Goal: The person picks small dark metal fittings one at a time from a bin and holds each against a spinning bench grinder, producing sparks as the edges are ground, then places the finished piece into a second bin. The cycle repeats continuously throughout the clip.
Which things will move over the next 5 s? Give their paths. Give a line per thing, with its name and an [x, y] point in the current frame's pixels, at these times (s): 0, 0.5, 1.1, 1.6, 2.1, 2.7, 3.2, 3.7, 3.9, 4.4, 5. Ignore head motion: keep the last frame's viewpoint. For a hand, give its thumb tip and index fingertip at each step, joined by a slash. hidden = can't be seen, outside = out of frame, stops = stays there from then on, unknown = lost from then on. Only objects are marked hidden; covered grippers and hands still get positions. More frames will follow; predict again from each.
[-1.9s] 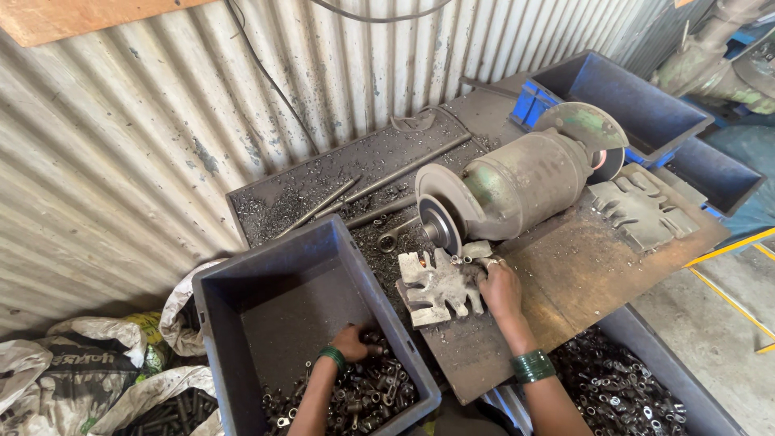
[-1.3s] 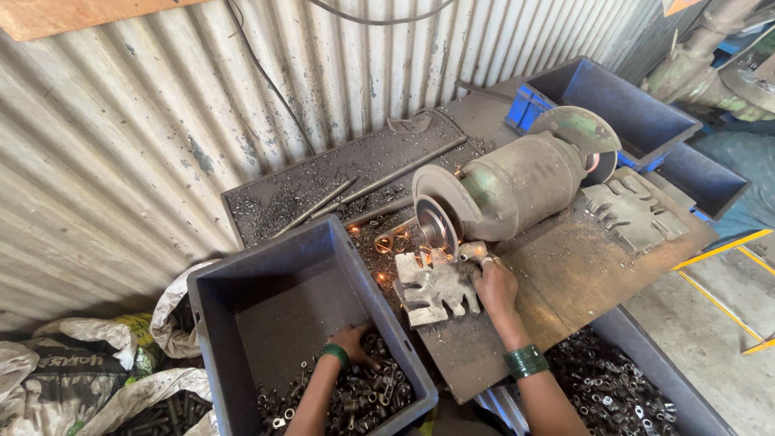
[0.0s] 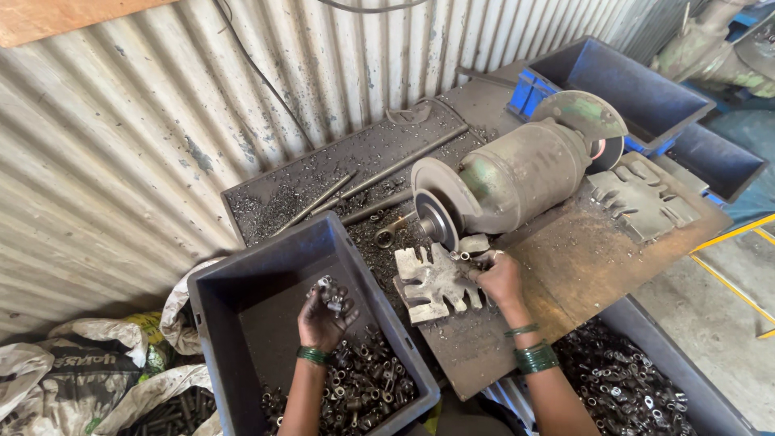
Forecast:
small metal eyelet fitting: [461, 256] [481, 277] hidden hidden hidden hidden hidden hidden hidden hidden hidden
small metal eyelet fitting: hidden hidden [404, 337] [452, 276] [461, 275] [450, 253] [458, 255] [456, 260] [452, 257] [457, 260] hidden
handful of dark metal fittings: [334, 298] [359, 314] [382, 364] [372, 342] [366, 327] [350, 308] [355, 310] [352, 319] [350, 317] [357, 317] [382, 347]
left hand: [318, 279]/[338, 269] [347, 299]/[362, 286] [396, 340]/[418, 328] [385, 316]/[396, 303] [368, 299]/[374, 287] [345, 286]/[354, 277] [342, 280]/[358, 282] [334, 283]/[357, 281] [335, 282]/[356, 277] [347, 287]/[363, 287] [395, 304]/[402, 310]
right hand: [461, 265]/[474, 258] [477, 289]/[484, 285] [417, 351]/[401, 328] [451, 284]/[471, 280] [474, 290]/[479, 275] [466, 259]/[468, 247] [464, 271]/[472, 258] [462, 277]/[465, 265] [466, 264]/[467, 252] [459, 270]/[467, 259] [411, 351]/[411, 318]

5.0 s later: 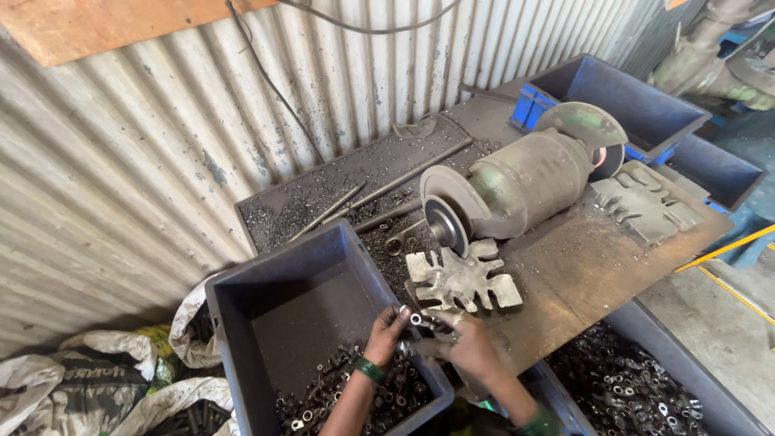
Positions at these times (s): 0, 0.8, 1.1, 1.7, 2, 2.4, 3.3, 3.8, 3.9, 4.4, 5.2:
small metal eyelet fitting: [418, 320] [470, 263] [467, 258] [471, 252] [472, 257] [482, 266] [482, 263] hidden hidden hidden hidden
small metal eyelet fitting: hidden hidden hidden [386, 290] [391, 296] [386, 295] [385, 296] [438, 349] [439, 351] hidden hidden
handful of dark metal fittings: [403, 335] [380, 325] [380, 321] [384, 316] [385, 328] hidden hidden hidden hidden hidden hidden
left hand: [416, 294]/[421, 301] [375, 293]/[383, 294] [378, 296]/[384, 285] [388, 291]/[386, 273] [393, 295]/[392, 277] [388, 296]/[383, 282] [384, 298]/[377, 291] [440, 347]/[433, 334] [438, 352]/[433, 336] [422, 379]/[391, 314] [425, 364]/[394, 335]
right hand: [430, 343]/[429, 311] [471, 272]/[479, 263] [478, 263]/[479, 251] [482, 261]/[483, 248] [476, 262]/[484, 252] [481, 273]/[488, 264] [494, 270]/[493, 260] [438, 363]/[427, 334] [426, 359]/[421, 338] [416, 356]/[421, 333] [415, 352]/[415, 328]

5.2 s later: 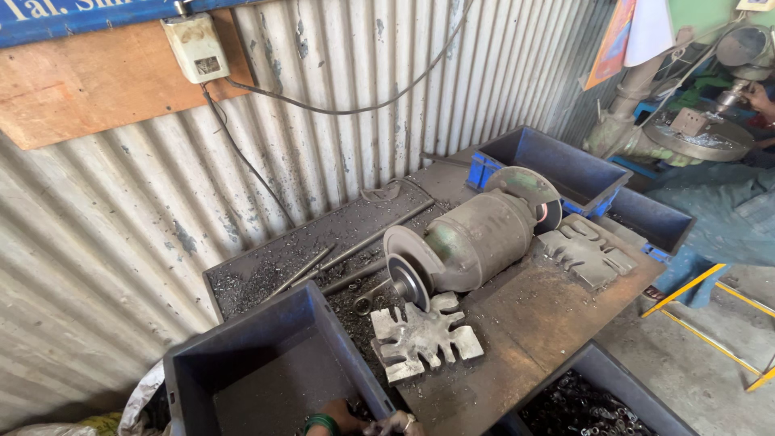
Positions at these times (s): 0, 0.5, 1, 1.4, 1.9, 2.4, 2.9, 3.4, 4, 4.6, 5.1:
small metal eyelet fitting: hidden hidden [451, 341] [439, 343] [443, 324] [443, 327] [450, 327] [429, 315] [420, 311] [434, 331] hidden
small metal eyelet fitting: hidden hidden hidden hidden hidden hidden hidden [352, 360] [355, 361] [367, 377] [371, 380]
handful of dark metal fittings: hidden hidden hidden hidden [319, 377] [358, 387] [365, 380] [341, 390] [340, 390] [348, 409] [354, 415]
left hand: [386, 429]/[356, 401] [371, 407]/[352, 415] [364, 420]/[346, 413] [346, 387]/[339, 386] [312, 334]/[327, 350] [374, 356]/[363, 368] [364, 350]/[363, 362] [339, 347]/[344, 358] [344, 349]/[347, 355] [358, 364]/[362, 364] [365, 373]/[369, 369]
right hand: [364, 413]/[365, 389] [418, 377]/[412, 356] [439, 345]/[445, 333] [451, 347]/[445, 328] [454, 338]/[452, 309] [457, 337]/[452, 309] [453, 336]/[451, 317] [437, 323]/[438, 306] [430, 318]/[433, 302] [437, 344]/[436, 334] [454, 392]/[439, 368]

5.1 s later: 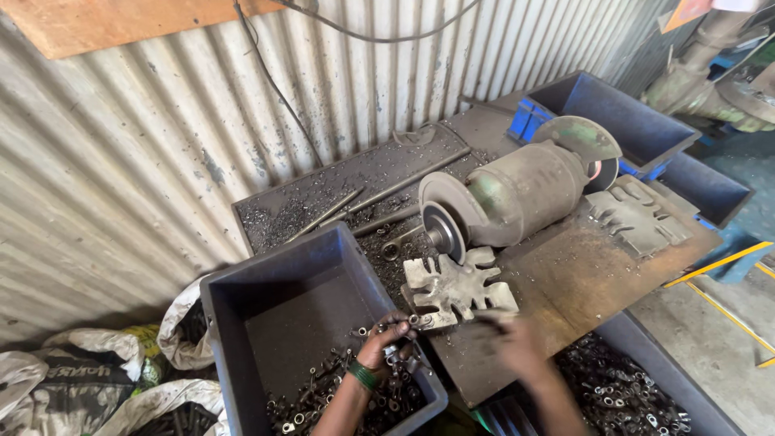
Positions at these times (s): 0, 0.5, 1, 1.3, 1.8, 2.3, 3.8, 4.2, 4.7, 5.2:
small metal eyelet fitting: [418, 321] [482, 281] [469, 273] [465, 264] [461, 258] [462, 259] [476, 267] hidden hidden hidden
small metal eyelet fitting: hidden hidden hidden hidden [372, 303] [382, 303] [387, 315] [401, 324] [466, 290] [466, 269]
handful of dark metal fittings: [400, 351] [392, 336] [372, 320] [379, 320] [376, 322] [383, 324] [389, 338] [396, 348] [378, 332] [347, 320]
left hand: [413, 314]/[414, 311] [389, 287]/[397, 302] [360, 287]/[373, 290] [357, 284]/[377, 289] [366, 283]/[370, 269] [376, 281]/[387, 286] [380, 292]/[402, 292] [397, 301]/[405, 308] [367, 287]/[394, 302] [327, 291]/[338, 295]
right hand: [491, 340]/[477, 316] [466, 292]/[472, 287] [479, 289]/[483, 275] [478, 272]/[478, 259] [476, 265]/[477, 253] [478, 269]/[476, 254] [474, 277]/[483, 268] [464, 312]/[449, 306] [464, 297]/[461, 289] [472, 276]/[477, 261]

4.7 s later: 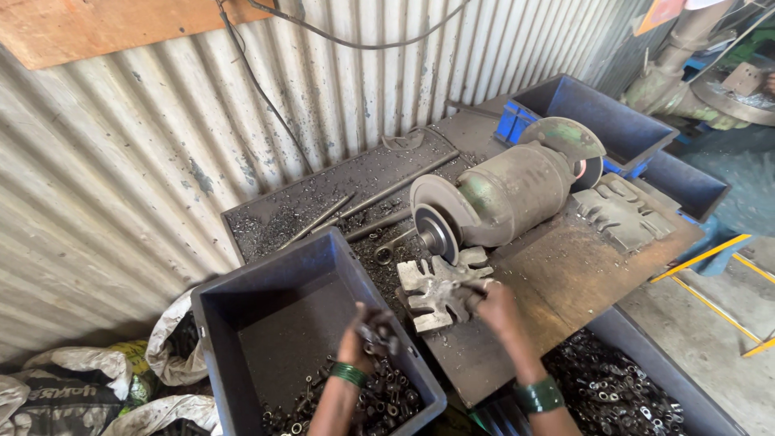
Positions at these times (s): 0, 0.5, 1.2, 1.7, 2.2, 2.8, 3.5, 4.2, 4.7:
small metal eyelet fitting: [461, 288] [461, 268] [452, 259] [462, 269] [455, 261] [471, 268] hidden hidden hidden
small metal eyelet fitting: hidden hidden hidden [354, 303] [361, 304] [365, 312] [396, 328] [476, 267] [470, 261]
handful of dark metal fittings: [377, 333] [344, 323] [350, 320] [356, 324] [360, 326] [363, 338] hidden hidden hidden
left hand: [364, 288]/[391, 303] [323, 294]/[335, 298] [334, 280]/[347, 276] [343, 285]/[350, 280] [352, 286]/[360, 288] [357, 294]/[364, 295] [400, 305]/[402, 309] [395, 352]/[381, 324] [370, 297]/[362, 295]
right hand: [460, 296]/[457, 288] [467, 274]/[471, 260] [467, 267]/[468, 254] [461, 279]/[466, 270] [471, 265]/[471, 253] [486, 272]/[484, 258] [411, 339]/[402, 314] [477, 275]/[479, 267] [481, 265]/[480, 252]

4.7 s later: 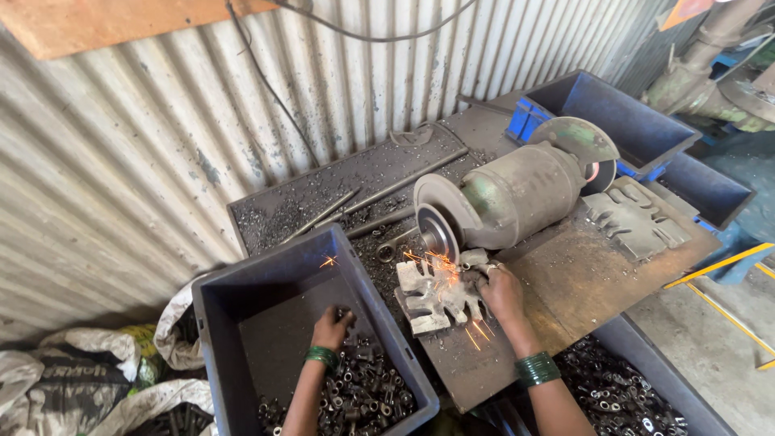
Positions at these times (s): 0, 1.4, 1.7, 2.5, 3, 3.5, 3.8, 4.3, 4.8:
handful of dark metal fittings: [343, 316] [340, 303] [337, 304] [300, 377] [277, 396] [279, 396] [276, 381] [281, 384] [298, 392]
left hand: [359, 302]/[352, 298] [360, 295]/[352, 282] [359, 289]/[350, 282] [243, 361]/[258, 360] [231, 380]/[249, 377] [232, 378]/[251, 374] [229, 370]/[248, 361] [232, 370]/[250, 356] [245, 369]/[263, 348]
right hand: [474, 272]/[474, 259] [465, 275]/[471, 262] [478, 287]/[480, 276] [342, 365]/[327, 339] [287, 413]/[297, 367] [298, 422]/[286, 398] [300, 385]/[295, 369] [317, 362]/[304, 346] [304, 402]/[285, 372]

